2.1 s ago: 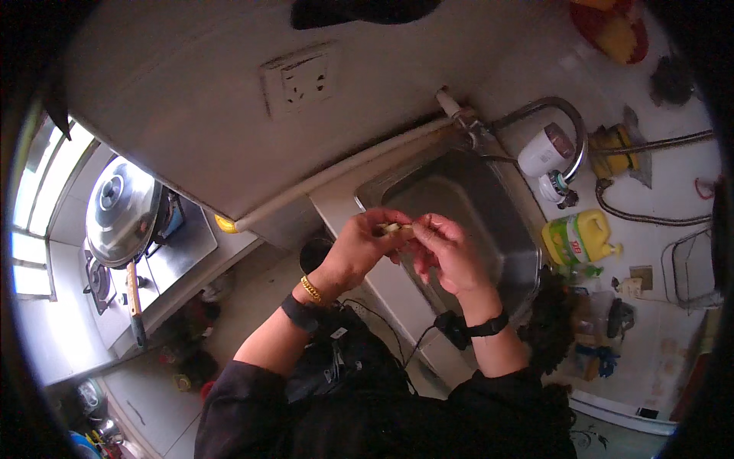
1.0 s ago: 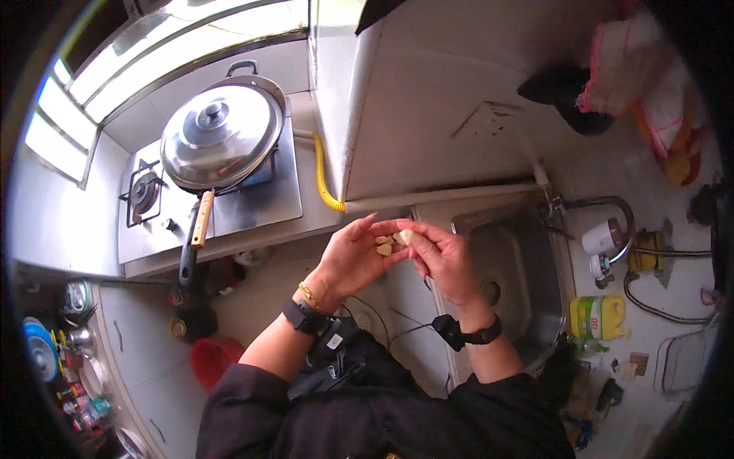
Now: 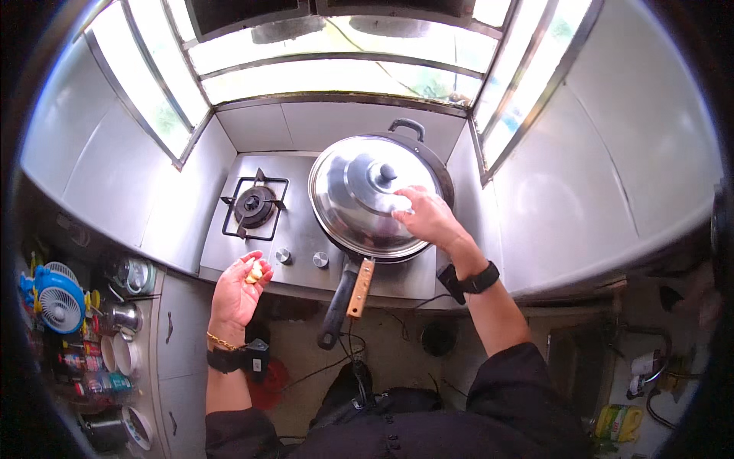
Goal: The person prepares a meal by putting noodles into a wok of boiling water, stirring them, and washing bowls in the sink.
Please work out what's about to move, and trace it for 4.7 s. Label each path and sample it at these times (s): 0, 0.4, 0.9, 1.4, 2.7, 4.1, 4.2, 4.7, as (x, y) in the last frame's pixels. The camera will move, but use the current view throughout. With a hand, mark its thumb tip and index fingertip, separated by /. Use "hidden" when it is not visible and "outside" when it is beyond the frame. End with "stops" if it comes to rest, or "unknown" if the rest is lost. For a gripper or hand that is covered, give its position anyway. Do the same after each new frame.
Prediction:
peeled garlic cloves: (253, 272) (287, 232) (359, 200) hidden hidden hidden hidden hidden
steel wok lid: (373, 193) (375, 193) (437, 177) (412, 195) (420, 139) (44, 208) (51, 201) (53, 195)
left hand: (247, 262)/(257, 255) (288, 217)/(299, 215) (352, 166)/(361, 175) (309, 275)/(313, 272) (220, 418)/(226, 413) outside outside outside
right hand: (398, 213)/(397, 194) (394, 180)/(391, 169) (471, 196)/(480, 185) (446, 190)/(449, 175) (467, 142)/(475, 136) (51, 216)/(51, 214) (57, 216)/(57, 213) (65, 220)/(66, 215)

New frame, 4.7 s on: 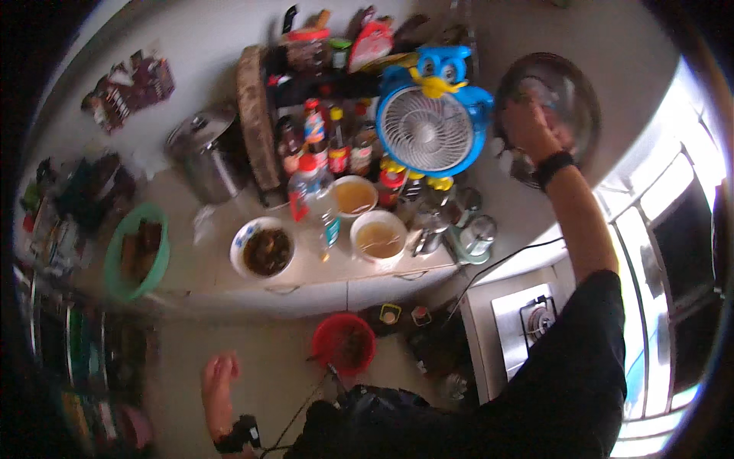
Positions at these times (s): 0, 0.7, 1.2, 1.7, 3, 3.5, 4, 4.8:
steel wok lid: (546, 119) (529, 100) stops
left hand: (223, 371)/(229, 372) (238, 343)/(229, 336) (125, 292)/(121, 275) (44, 169)/(45, 151) outside unknown
right hand: (503, 127)/(504, 124) (420, 320)/(422, 312) (406, 332)/(411, 314) (346, 350)/(346, 333) (446, 417)/(451, 404) (486, 348)/(484, 336) (453, 317)/(447, 300) (361, 72)/(358, 65)

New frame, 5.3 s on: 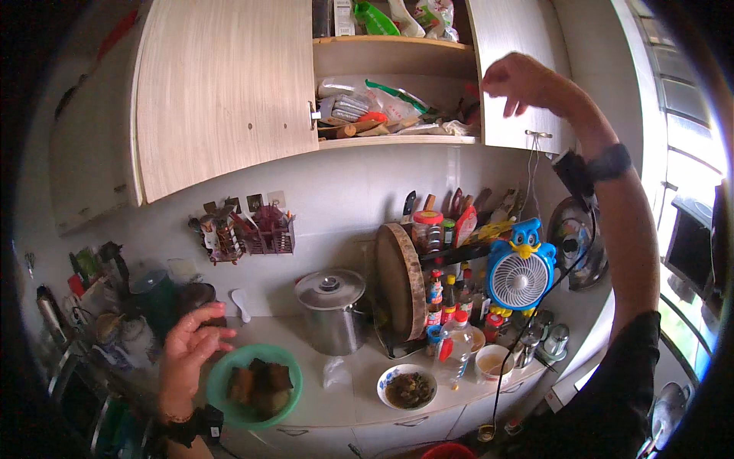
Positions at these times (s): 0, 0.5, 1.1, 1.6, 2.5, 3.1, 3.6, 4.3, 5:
light wood cabinet door: (226, 90) (226, 90) (213, 96) (219, 116) (317, 78) (525, 126) (525, 126) hidden hidden
red and white noodle bag: (436, 18) (436, 18) (436, 18) (430, 14) (540, 53) (646, 280) (620, 374) (603, 451) (629, 406)
left hand: (216, 337)/(219, 312) (243, 288)/(205, 222) (206, 244)/(147, 188) (152, 242)/(123, 212) (256, 239)/(250, 188) (540, 279)/(534, 258) (584, 392)/(600, 402) (602, 443)/(605, 447) (619, 381)/(631, 391)
right hand: (487, 91)/(486, 94) (471, 59)/(471, 59) (434, 41)/(430, 29) (441, 8)/outside (562, 62)/(565, 51) (650, 349)/(645, 329) outside outside (612, 431)/(614, 426)

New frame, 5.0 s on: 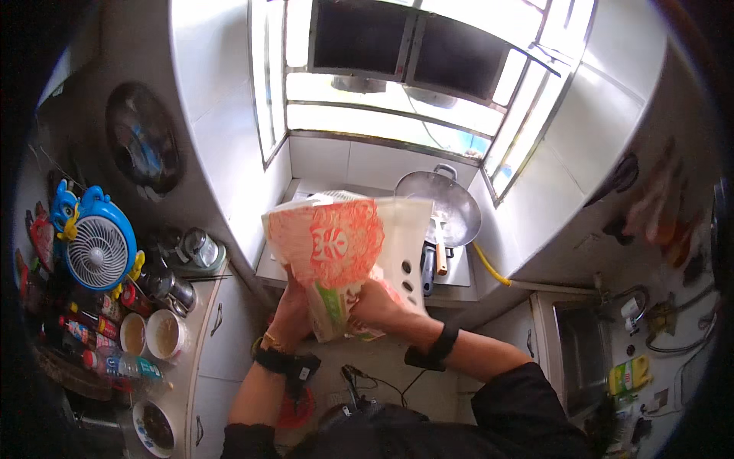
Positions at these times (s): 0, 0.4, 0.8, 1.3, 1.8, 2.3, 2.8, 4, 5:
red and white noodle bag: (346, 262) (350, 248) (354, 230) (361, 216) (321, 204) (341, 205) (365, 207) (358, 221) (321, 207)
bundle of flat noodles: hidden hidden hidden hidden (451, 177) (446, 212) stops
left hand: (285, 266)/(326, 255) (307, 264)/(336, 255) (337, 266)/(339, 252) (358, 248)/(352, 234) (317, 238)/(307, 227) unknown
right hand: (348, 311)/(346, 299) (352, 281)/(342, 276) (367, 262)/(349, 250) (389, 232)/(384, 230) (478, 206)/(468, 200) (454, 190)/(457, 186) (387, 242)/(382, 242) (377, 242)/(374, 233) (478, 218)/(469, 210)

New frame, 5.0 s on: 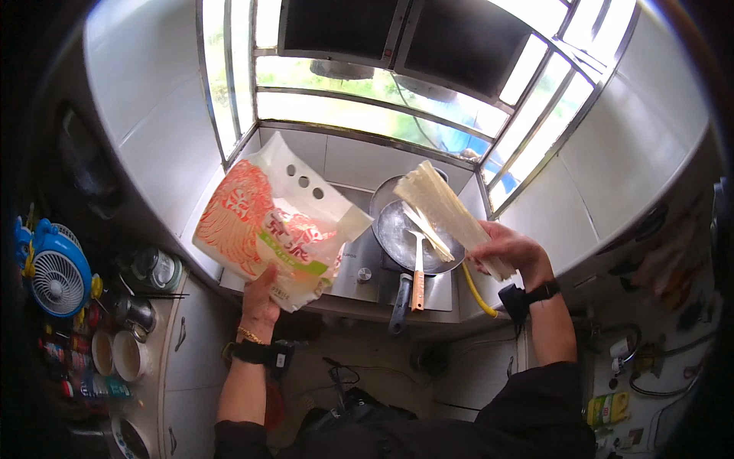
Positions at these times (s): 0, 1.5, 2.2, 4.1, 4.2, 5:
metal spatula with wooden handle: (419, 269) (455, 244) (453, 255) (428, 276) stops
red and white noodle bag: (278, 227) (259, 248) hidden (271, 274) (275, 267) (322, 287)
bundle of flat noodles: (452, 218) (424, 230) stops
left hand: (276, 267)/(272, 249) (250, 297)/(245, 276) unknown
right hand: (470, 255)/(459, 239) (454, 266)/(457, 252) (453, 276)/(456, 261) (332, 308)/(314, 296) (329, 309)/(315, 297) (321, 319)/(314, 305)

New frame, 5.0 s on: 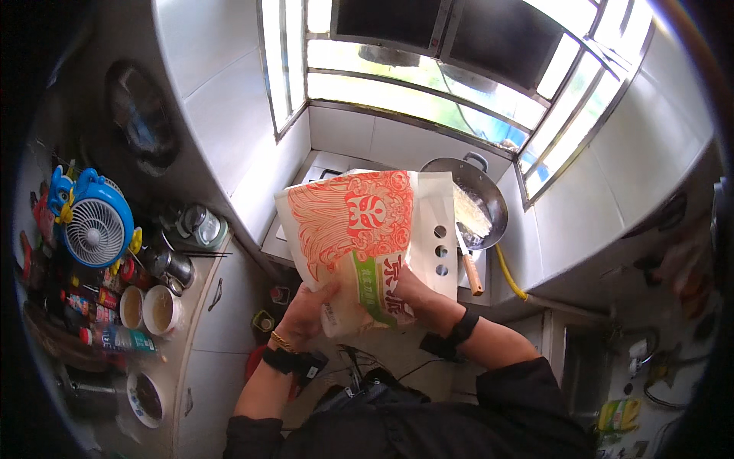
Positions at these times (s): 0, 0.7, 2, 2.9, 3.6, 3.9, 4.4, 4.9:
metal spatula with wooden handle: (467, 255) (467, 255) (467, 255) (472, 233) (478, 261) (469, 244) (489, 215) (470, 246)
red and white noodle bag: (367, 247) (357, 240) (303, 247) (276, 241) (289, 244) (287, 247) (282, 257) (282, 256)
left hand: (337, 281)/(344, 267) (343, 277)/(349, 267) (289, 283)/(294, 273) (260, 281)/(272, 271) (272, 280)/(286, 270) (268, 286)/(281, 275) (267, 296)/(277, 285) (268, 295)/(277, 283)
right hand: (364, 276)/(358, 264) (375, 276)/(366, 255) (462, 221)/(474, 199) (463, 258)/(468, 243) (467, 296)/(470, 275) (458, 274)/(462, 257) (475, 240)/(479, 226) (458, 277)/(464, 260)

